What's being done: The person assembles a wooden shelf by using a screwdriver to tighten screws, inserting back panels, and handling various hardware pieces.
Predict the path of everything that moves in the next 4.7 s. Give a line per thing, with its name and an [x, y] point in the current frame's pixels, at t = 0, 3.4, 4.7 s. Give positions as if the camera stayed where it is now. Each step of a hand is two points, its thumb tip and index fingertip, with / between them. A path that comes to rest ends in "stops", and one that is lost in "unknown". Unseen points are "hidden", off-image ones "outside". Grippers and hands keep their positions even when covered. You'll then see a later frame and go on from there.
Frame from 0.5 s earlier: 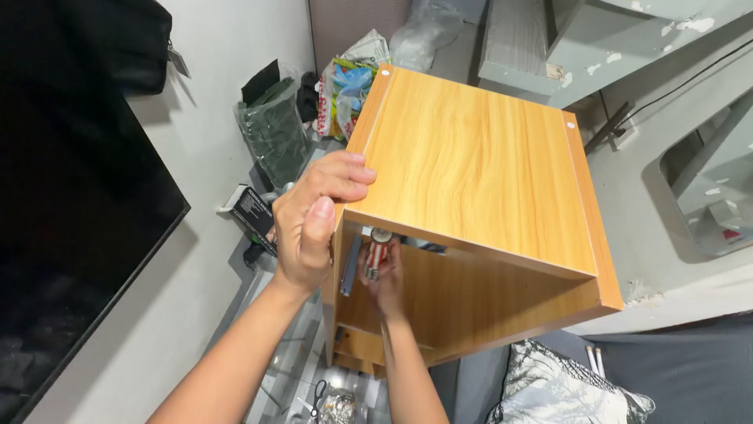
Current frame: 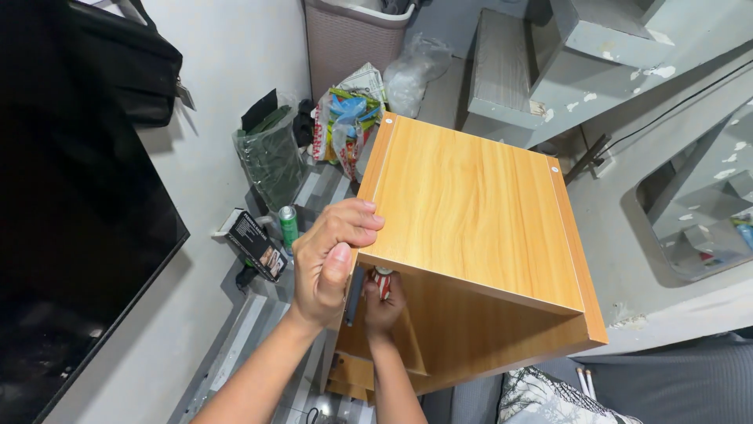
red and white flag-pattern screwdriver: [382, 281] [390, 252] hidden
right hand: [371, 279]/[373, 274] [394, 236]/[393, 229] [375, 242]/[374, 239]

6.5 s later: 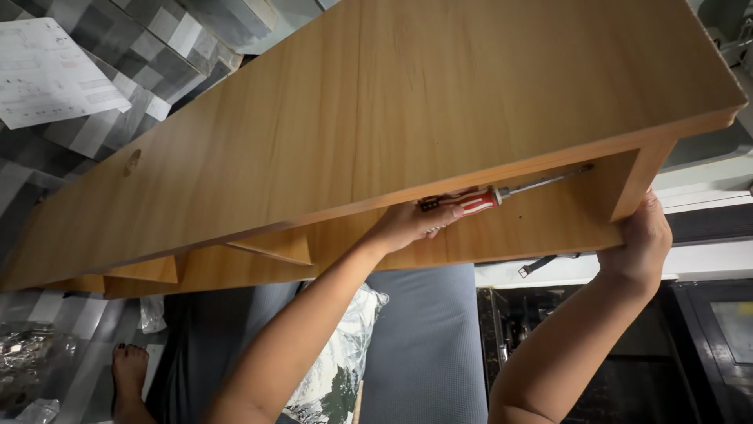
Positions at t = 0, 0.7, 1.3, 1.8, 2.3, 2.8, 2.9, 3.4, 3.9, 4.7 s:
red and white flag-pattern screwdriver: [485, 199] [482, 205] [424, 235] hidden hidden hidden hidden hidden hidden [340, 266]
left hand: [461, 212]/[466, 197] [424, 174]/[448, 196] [438, 195]/[443, 217] [460, 229]/[452, 216] [448, 225]/[441, 207] [464, 260]/[460, 225] [465, 256]/[461, 221] [455, 248]/[448, 210] [469, 257]/[460, 236] [342, 308]/[327, 269]
right hand: [650, 190]/[622, 179] [645, 203]/[625, 186] [645, 214]/[619, 200] [637, 227]/[630, 207] [638, 232]/[630, 213] [622, 238]/[630, 227] [620, 239]/[629, 228] [608, 242]/[626, 238] [688, 260]/[663, 228] [699, 192]/[646, 165]

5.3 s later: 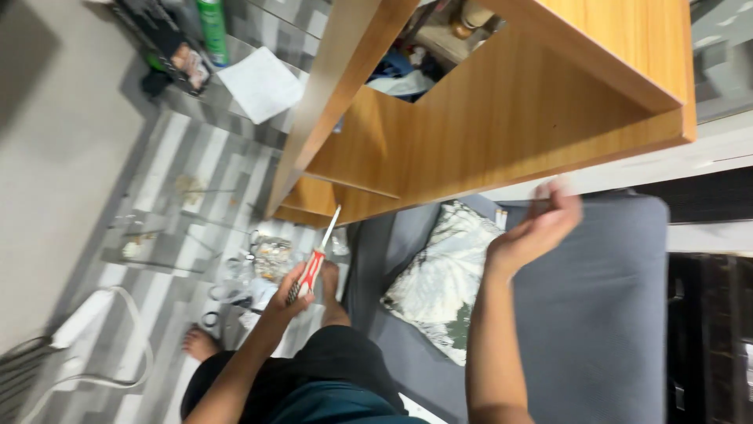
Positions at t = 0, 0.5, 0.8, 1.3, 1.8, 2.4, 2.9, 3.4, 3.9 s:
red and white flag-pattern screwdriver: [315, 261] [326, 257] [346, 226] [349, 186] [348, 179] [348, 173] [349, 174] [351, 170] hidden
left hand: [312, 300]/[306, 268] [318, 279]/[320, 257] [337, 239]/[341, 222] [340, 199]/[348, 182] [341, 192]/[345, 175] [340, 179]/[349, 170] [337, 177]/[353, 179] [354, 179]/[349, 173] [367, 163]/[361, 160]
right hand: [553, 220]/[557, 193] [392, 209]/[403, 185] [394, 190]/[408, 180] [383, 182]/[397, 178] [391, 185]/[393, 187] [371, 187]/[383, 186] [372, 187]/[383, 185] [377, 189]/[388, 189] [346, 216]/[367, 205]

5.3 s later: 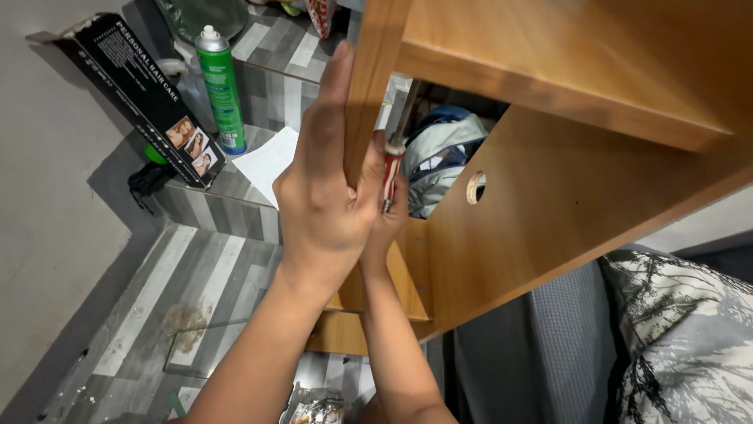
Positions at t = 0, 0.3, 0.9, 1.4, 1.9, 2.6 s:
red and white flag-pattern screwdriver: [392, 163] hidden hidden hidden hidden [388, 254]
left hand: [374, 136]/[341, 84] [364, 140]/[336, 89] [385, 147]/[352, 85] [399, 142]/[362, 75] [398, 156]/[367, 95] [391, 130]/[363, 98]
right hand: [364, 184]/[381, 167] [356, 146]/[353, 128] [382, 163]/[365, 149] [395, 164]/[379, 149] [397, 153]/[376, 135] [394, 257]/[398, 254]

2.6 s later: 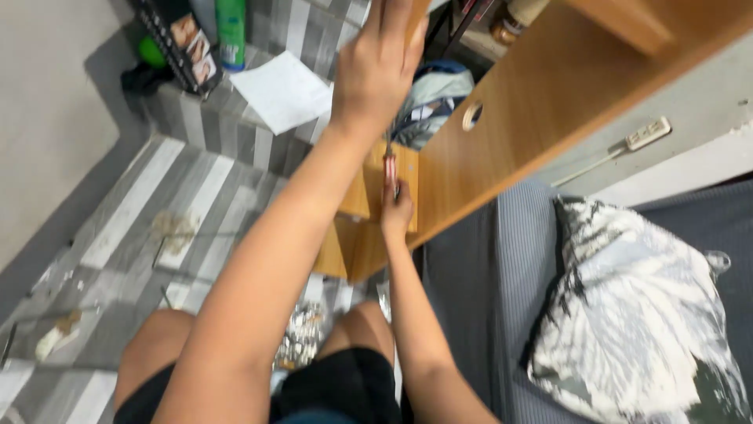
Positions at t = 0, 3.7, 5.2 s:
red and white flag-pattern screwdriver: [389, 168] [381, 321] [381, 321]
tall wooden shelf unit: [482, 100] [382, 135] [353, 107]
left hand: [422, 27]/outside [292, 110]/[273, 98] [218, 130]/[179, 47]
right hand: [390, 180]/[393, 180] [429, 191]/[446, 174] [414, 172]/[427, 152]

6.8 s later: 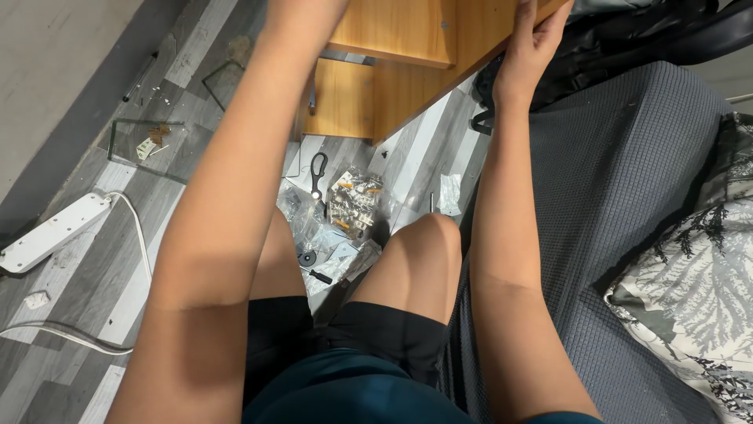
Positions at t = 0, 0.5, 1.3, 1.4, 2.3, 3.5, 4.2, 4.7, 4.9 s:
tall wooden shelf unit: [400, 47] [333, 72] stops
flat light-grey mounting bracket: hidden hidden [357, 218] [356, 217] [352, 89] hidden hidden hidden hidden

